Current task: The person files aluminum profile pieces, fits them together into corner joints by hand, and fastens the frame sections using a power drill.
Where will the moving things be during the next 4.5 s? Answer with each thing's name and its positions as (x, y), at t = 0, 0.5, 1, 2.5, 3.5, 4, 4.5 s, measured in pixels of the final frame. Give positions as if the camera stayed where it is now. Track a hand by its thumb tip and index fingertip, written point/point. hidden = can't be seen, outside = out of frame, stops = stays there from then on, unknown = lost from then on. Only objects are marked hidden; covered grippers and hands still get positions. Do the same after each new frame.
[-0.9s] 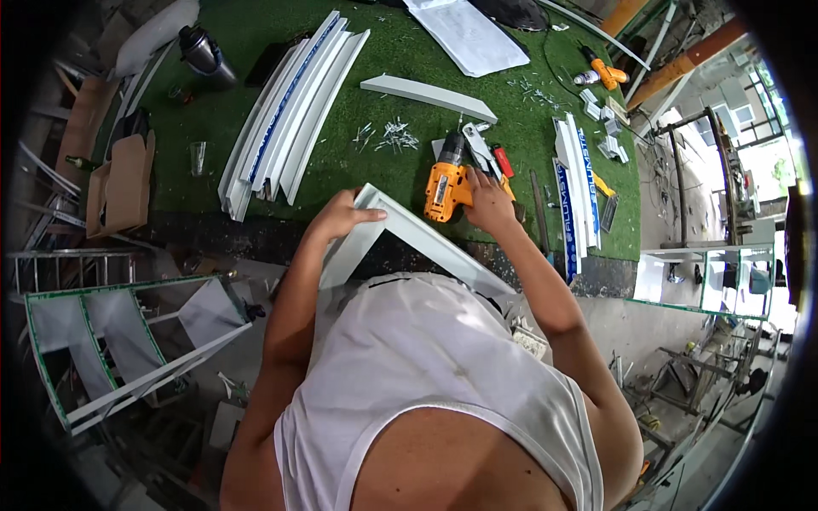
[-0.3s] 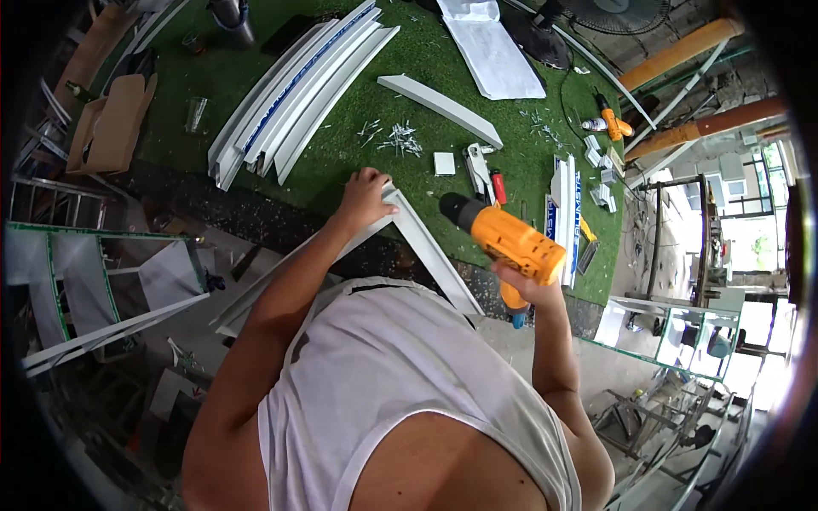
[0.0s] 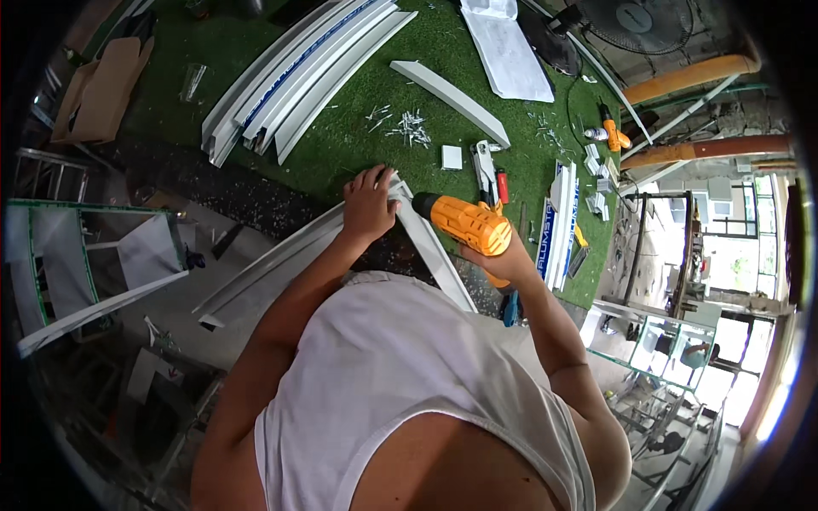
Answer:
orange cordless drill: (469, 226) (474, 219) (479, 213) (461, 214) (456, 212) (495, 158) (495, 169)
right hand: (466, 253)/(474, 226) (468, 246)/(471, 222) (475, 239)/(473, 220) (468, 226)/(461, 201) (469, 220)/(457, 199) (505, 179)/(504, 141) (418, 208)/(420, 188)

